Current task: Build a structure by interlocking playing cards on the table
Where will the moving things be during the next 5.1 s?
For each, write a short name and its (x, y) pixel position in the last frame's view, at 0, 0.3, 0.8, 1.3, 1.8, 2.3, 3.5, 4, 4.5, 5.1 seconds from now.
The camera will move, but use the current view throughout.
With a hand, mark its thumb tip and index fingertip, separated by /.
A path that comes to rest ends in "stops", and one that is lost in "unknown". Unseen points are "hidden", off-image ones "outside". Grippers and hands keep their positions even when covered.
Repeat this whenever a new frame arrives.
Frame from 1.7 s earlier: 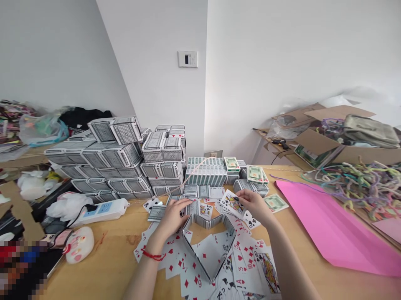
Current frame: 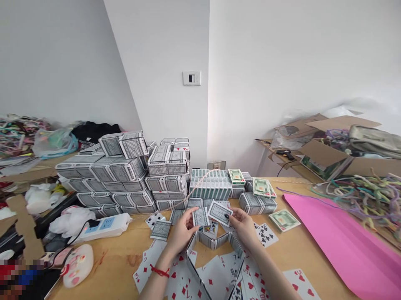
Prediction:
face playing card with patterned back: (221, 213) (217, 219) (218, 222) (217, 222) (217, 224) (217, 226) (216, 220) stops
left hand: (199, 227)/(199, 209) (200, 227)/(198, 209) (199, 226)/(198, 209) (199, 227)/(198, 210) (199, 228)/(199, 210) (199, 229)/(200, 212) (201, 220)/(200, 226) (197, 218)/(201, 216) (202, 222)/(207, 220) (198, 218)/(201, 220)
right hand: (228, 215)/(227, 212) (227, 218)/(224, 215) (228, 219)/(222, 222) (228, 220)/(223, 226) (231, 225)/(226, 232) (233, 227)/(224, 232) (221, 216)/(224, 222) (222, 215)/(221, 222) (221, 217)/(222, 225) (221, 217)/(223, 226)

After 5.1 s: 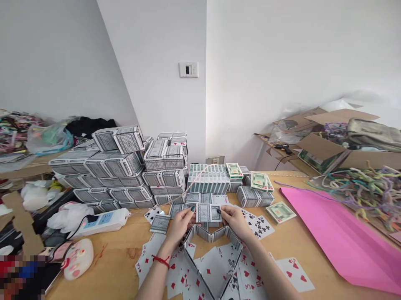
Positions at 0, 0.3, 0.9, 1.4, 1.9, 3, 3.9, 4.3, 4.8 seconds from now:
folded square playing card: (203, 213) (202, 214) (191, 206) stops
face playing card with patterned back: (214, 213) (213, 215) (203, 201) (203, 204) (202, 202) stops
left hand: (196, 212)/(199, 214) (199, 215)/(198, 219) (189, 208)/(190, 207) (188, 208)/(187, 205) (187, 208)/(187, 204) (190, 210)/(188, 211) stops
right hand: (219, 210)/(220, 219) (218, 211)/(218, 219) (224, 205)/(221, 212) (211, 207)/(208, 195) (216, 211)/(216, 198) (222, 215)/(225, 200) stops

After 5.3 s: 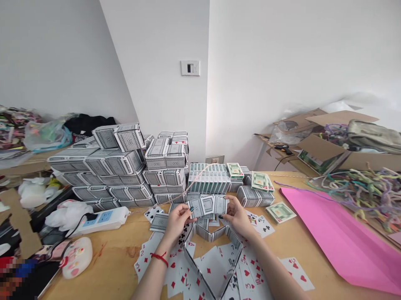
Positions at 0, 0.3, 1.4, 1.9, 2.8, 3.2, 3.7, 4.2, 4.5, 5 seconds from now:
folded square playing card: (195, 208) (195, 209) (193, 213) (194, 213) (197, 215) stops
face playing card with patterned back: (207, 205) (206, 208) (206, 211) (206, 212) (204, 214) (205, 215) (206, 212) stops
folded square playing card: (221, 205) (220, 207) (219, 210) (220, 211) (214, 214) (214, 215) (215, 211) stops
right hand: (223, 215)/(225, 200) (223, 217)/(223, 202) (223, 221)/(223, 205) (224, 222)/(222, 205) (220, 224)/(218, 208) (220, 224)/(218, 208) (220, 222)/(216, 205) (220, 211)/(218, 211) (220, 209)/(218, 210) (219, 209)/(218, 216)

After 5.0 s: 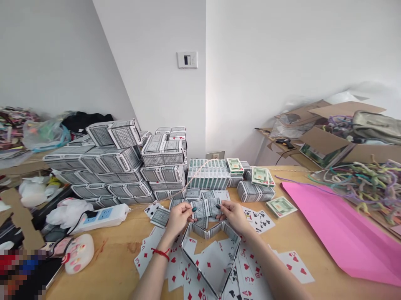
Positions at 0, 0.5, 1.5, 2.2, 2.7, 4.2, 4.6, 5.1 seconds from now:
folded square playing card: (197, 209) (196, 204) (190, 200) (191, 196) (193, 196) (196, 201) (196, 202) (192, 197)
folded square playing card: (214, 207) (213, 202) (202, 210) (192, 213) (188, 214) (190, 216) (190, 219) (184, 215)
playing card with patterned back: hidden hidden hidden (235, 194) (216, 200) (211, 202) (209, 207) (203, 197)
left hand: (194, 210)/(192, 212) (194, 207)/(192, 208) (193, 208)/(191, 202) (187, 202)/(188, 198) (187, 203)/(188, 198) (188, 204)/(189, 198) (189, 205)/(191, 199) (184, 202)/(186, 196)
right hand: (219, 205)/(218, 212) (224, 200)/(222, 205) (257, 225)/(256, 215) (243, 193)/(238, 200) (226, 198)/(225, 204) (220, 203)/(216, 214) (214, 208)/(210, 219) (219, 201)/(214, 209)

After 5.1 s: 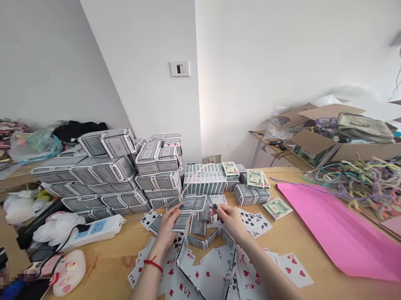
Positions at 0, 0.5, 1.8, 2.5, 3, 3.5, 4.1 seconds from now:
folded square playing card: (182, 223) (188, 220) (189, 222) (192, 225) (193, 223) (193, 223) (195, 227)
playing card with patterned back: (200, 203) (200, 198) (203, 204) (206, 207) (206, 204) (205, 205) (206, 208)
folded square playing card: (204, 213) (209, 210) (216, 207) (220, 206) (219, 207) stops
left hand: (181, 209)/(183, 203) (182, 209)/(181, 202) (184, 211)/(184, 204) (187, 214)/(188, 209) (187, 213)/(186, 211) (187, 214)/(186, 212) (189, 217)/(188, 217)
right hand: (216, 206)/(211, 215) (214, 219)/(210, 200) (219, 216)/(217, 199) (224, 205)/(222, 198) (222, 207)/(222, 204) stops

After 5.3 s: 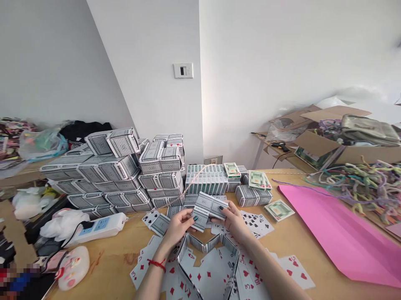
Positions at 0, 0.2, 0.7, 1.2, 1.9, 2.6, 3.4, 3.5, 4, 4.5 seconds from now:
folded square playing card: (204, 203) (205, 204) (209, 210) (209, 211) (199, 203) (200, 206) (200, 208) (200, 210) stops
folded square playing card: (199, 219) (198, 220) (199, 222) (199, 224) (193, 219) (190, 220) (188, 220) (187, 220) (188, 218) (188, 217)
playing card with patterned back: (212, 206) (212, 210) (215, 217) (215, 218) (208, 207) (207, 213) (206, 218) (206, 220) stops
folded square playing card: (219, 209) (220, 215) (222, 225) (222, 227) (216, 210) (214, 222) (212, 229) (211, 229) (208, 231) (207, 232)
playing card with patterned back: hidden hidden hidden hidden (234, 220) (233, 218) (234, 193) (232, 193) (223, 201) (222, 205)
left hand: (197, 218)/(199, 210) (196, 218)/(198, 210) (196, 218)/(198, 211) (197, 218)/(199, 212) (191, 212)/(194, 209) (190, 213)/(189, 207) (189, 212)/(188, 206) (189, 212)/(188, 206) (189, 211)/(189, 206) (187, 209)/(187, 209)
right hand: (223, 207)/(221, 203) (223, 208)/(218, 199) (221, 209)/(215, 205) (220, 210)/(214, 206) (233, 205)/(229, 202) (240, 221)/(237, 215) (243, 191)/(242, 187) (243, 191)/(240, 186) (227, 206)/(231, 194) (225, 207)/(227, 209)

